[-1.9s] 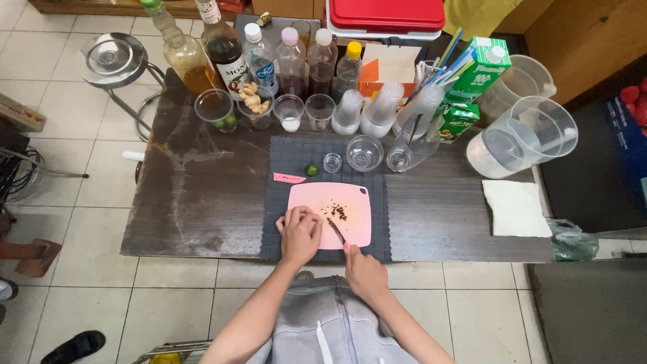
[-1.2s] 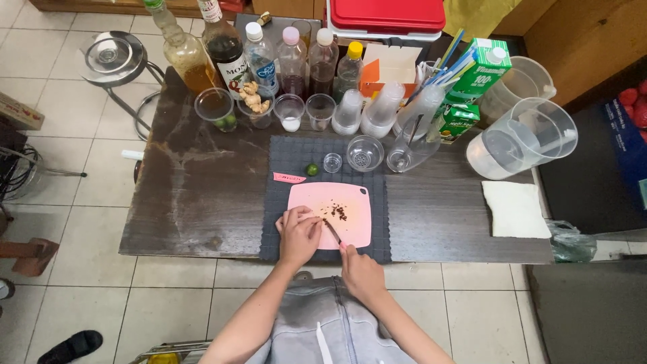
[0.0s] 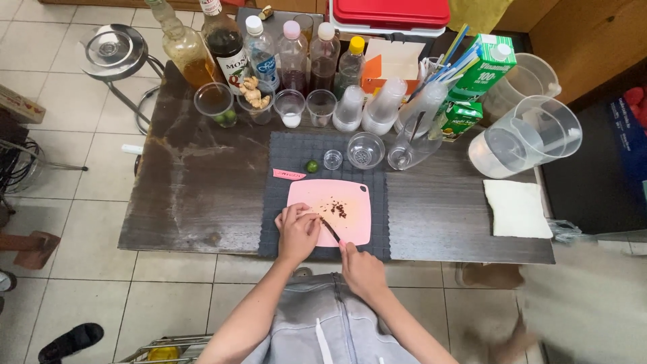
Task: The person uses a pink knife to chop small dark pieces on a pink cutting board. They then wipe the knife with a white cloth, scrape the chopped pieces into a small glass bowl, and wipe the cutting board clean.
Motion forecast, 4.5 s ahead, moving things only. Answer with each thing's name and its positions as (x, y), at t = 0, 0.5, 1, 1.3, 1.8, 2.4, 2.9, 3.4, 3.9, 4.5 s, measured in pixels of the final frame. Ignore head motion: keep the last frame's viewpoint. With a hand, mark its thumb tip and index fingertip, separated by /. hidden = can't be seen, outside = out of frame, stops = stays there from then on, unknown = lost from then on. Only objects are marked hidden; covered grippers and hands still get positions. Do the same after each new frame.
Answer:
pink-handled knife: (337, 239) (339, 237) (343, 242) (360, 237) (350, 224) (338, 219) (338, 224) (340, 223) (340, 218) (341, 213)
left hand: (317, 221)/(319, 219) (316, 222)/(316, 220) (317, 223)/(317, 221) (315, 223)/(316, 216) (308, 220)/(310, 209) (308, 212)/(311, 211) stops
right hand: (340, 248)/(349, 253) (345, 247)/(350, 254) (348, 246)/(348, 266) (362, 245)/(359, 262) (357, 236)/(364, 236) (339, 224)/(340, 220) (352, 234)/(345, 226) (354, 233)/(346, 223) (354, 225)/(348, 218) (354, 219)/(348, 214)

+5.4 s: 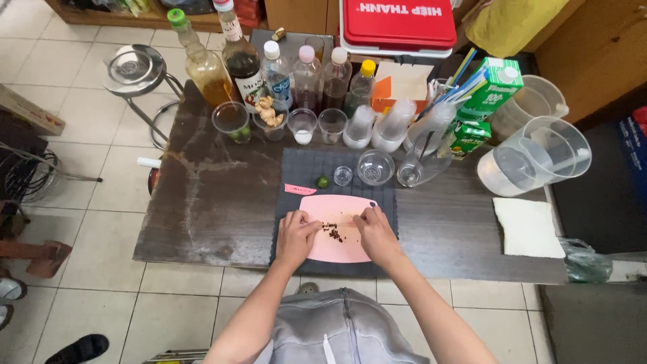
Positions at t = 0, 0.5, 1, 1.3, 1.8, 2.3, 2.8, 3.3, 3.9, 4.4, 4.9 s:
pink-handled knife: (349, 223) (348, 234) (348, 239) (347, 242) (348, 245) (351, 244) (353, 240) (353, 238) (354, 233) (350, 228) (347, 226)
left hand: (317, 228)/(320, 229) (317, 229)/(321, 230) (317, 230)/(322, 230) (317, 230)/(322, 230) (321, 233)/(324, 231) (324, 239)/(320, 239) (324, 240)/(321, 242) (324, 240)/(321, 241) (324, 238)/(321, 239) (323, 238)/(321, 239) (319, 234)/(319, 235)
right hand: (363, 226)/(356, 222) (364, 240)/(357, 237) (361, 248)/(356, 244) (358, 253)/(356, 250) (359, 254)/(356, 254) (362, 247)/(361, 246) (364, 243)/(362, 244) (362, 239)/(360, 241) (363, 233)/(359, 235) (361, 226)/(360, 229) (357, 225)/(357, 226)

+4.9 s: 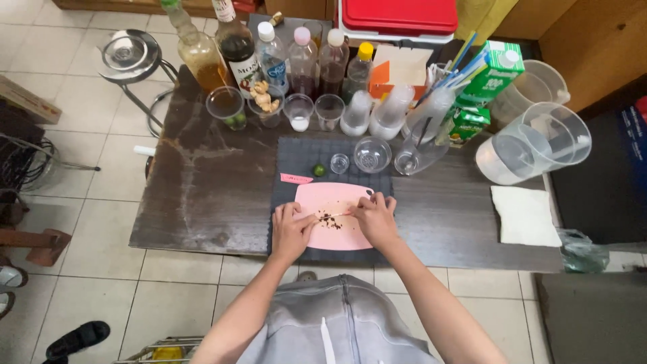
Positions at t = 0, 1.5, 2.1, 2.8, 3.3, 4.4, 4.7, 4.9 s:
pink-handled knife: (344, 214) (356, 233) (353, 233) (347, 236) (347, 238) (369, 222) stops
left hand: (315, 222)/(315, 223) (314, 220)/(319, 215) (316, 221)/(320, 217) (317, 217)/(314, 211) (318, 216)/(313, 209) (324, 206)/(329, 209) (330, 219)/(319, 223) (328, 217)/(322, 211)
right hand: (354, 213)/(354, 215) (362, 236)/(359, 228) (361, 235)/(357, 228) (357, 237)/(355, 229) (354, 239)/(354, 231) (389, 221)/(395, 211) (516, 234)/(528, 249) (513, 233)/(516, 248)

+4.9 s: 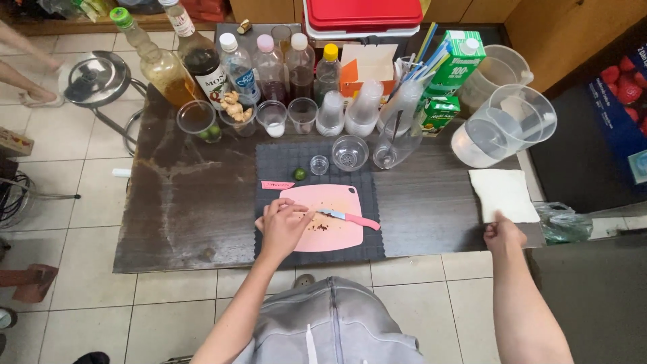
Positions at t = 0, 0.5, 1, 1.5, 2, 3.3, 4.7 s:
white cloth: (503, 196) (456, 214) (381, 223) (371, 223) (353, 221) (372, 206) (373, 221)
left hand: (313, 217)/(307, 213) (341, 206)/(349, 197) (387, 249)/(373, 203) (381, 239)/(379, 229) (355, 213)/(338, 175) (370, 217)/(380, 222) (356, 216)/(358, 208)
right hand: (497, 211)/(502, 225) (463, 226)/(466, 192) (400, 187)/(382, 194) (381, 193)/(368, 193) (368, 209)/(356, 195) (377, 200)/(371, 195) (362, 215)/(367, 195)

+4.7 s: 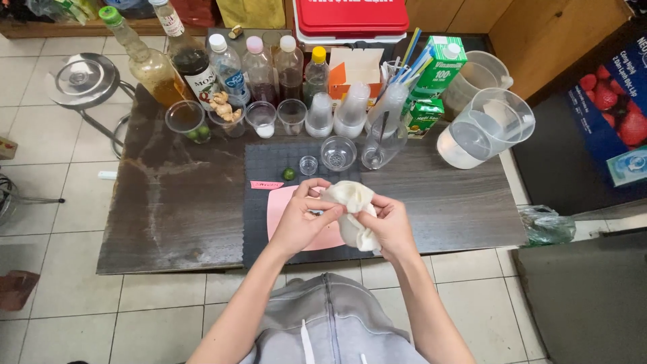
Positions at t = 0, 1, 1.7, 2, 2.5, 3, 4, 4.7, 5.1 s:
white cloth: (355, 212) (354, 203) (358, 213) (353, 206) (357, 225) (351, 219) (429, 208) stops
left hand: (342, 213)/(344, 206) (334, 199)/(327, 176) (342, 218)/(337, 191) (346, 208)/(334, 181) (346, 227)/(346, 185) (321, 194)/(318, 173) (305, 207)/(302, 202) (271, 213)/(264, 211) (274, 217)/(269, 215)
right hand: (348, 213)/(354, 193) (359, 197)/(360, 182) (336, 222)/(347, 199) (333, 207)/(347, 186) (340, 230)/(347, 212) (349, 203)/(354, 191) (446, 205)/(449, 184) (370, 223)/(368, 212) (355, 226)/(354, 220)

